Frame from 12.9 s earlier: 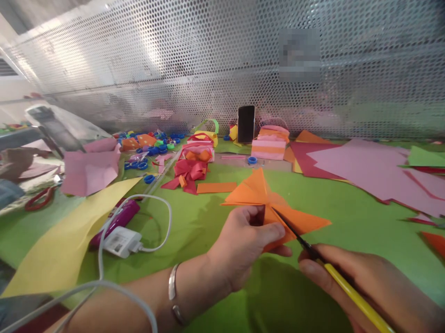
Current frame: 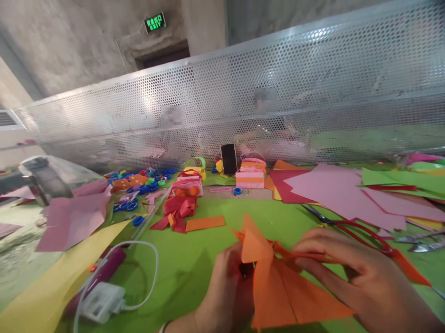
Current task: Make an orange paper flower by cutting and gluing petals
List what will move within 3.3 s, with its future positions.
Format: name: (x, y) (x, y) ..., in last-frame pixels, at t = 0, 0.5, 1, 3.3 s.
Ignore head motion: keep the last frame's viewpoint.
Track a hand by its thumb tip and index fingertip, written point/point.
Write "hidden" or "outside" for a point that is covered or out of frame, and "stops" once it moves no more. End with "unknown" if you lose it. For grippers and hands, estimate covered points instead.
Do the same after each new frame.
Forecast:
folded orange paper flower: (275, 273) (275, 275) (266, 261) (238, 330)
left hand: (255, 242)/(270, 269) (265, 265)/(255, 254) (276, 258)/(270, 255) (267, 318)/(258, 298)
right hand: (294, 255)/(296, 262) (308, 251)/(294, 237) (295, 268)/(278, 255) (340, 254)/(325, 247)

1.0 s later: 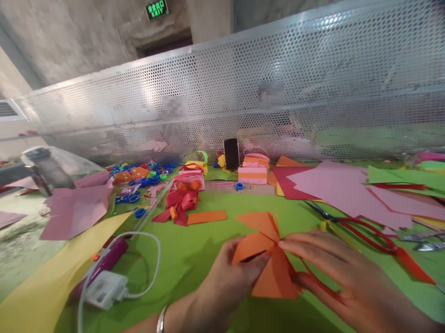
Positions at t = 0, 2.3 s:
folded orange paper flower: (270, 254) (244, 320)
left hand: (281, 251)/(273, 248) (274, 310)/(263, 290)
right hand: (300, 262)/(282, 249) (352, 249)/(334, 242)

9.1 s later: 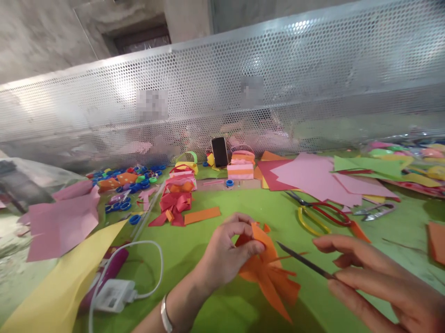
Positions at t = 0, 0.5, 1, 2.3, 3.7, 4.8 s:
folded orange paper flower: (266, 264) (270, 268) (277, 276) (279, 270) (240, 229) (301, 330)
metal tweezers: hidden hidden (293, 267) hidden hidden (429, 250)
left hand: (275, 242)/(261, 249) (274, 246)/(267, 253) (285, 259)/(276, 265) (274, 238)/(262, 247) (232, 220)/(228, 207) outside

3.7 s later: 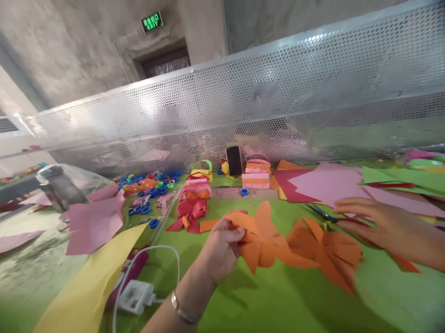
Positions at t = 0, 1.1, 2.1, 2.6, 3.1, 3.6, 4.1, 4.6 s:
folded orange paper flower: (259, 239) outside (300, 305) (303, 307) (303, 305) (309, 314) (309, 318) (312, 313)
left hand: (251, 229)/(245, 215) outside outside outside outside outside outside outside

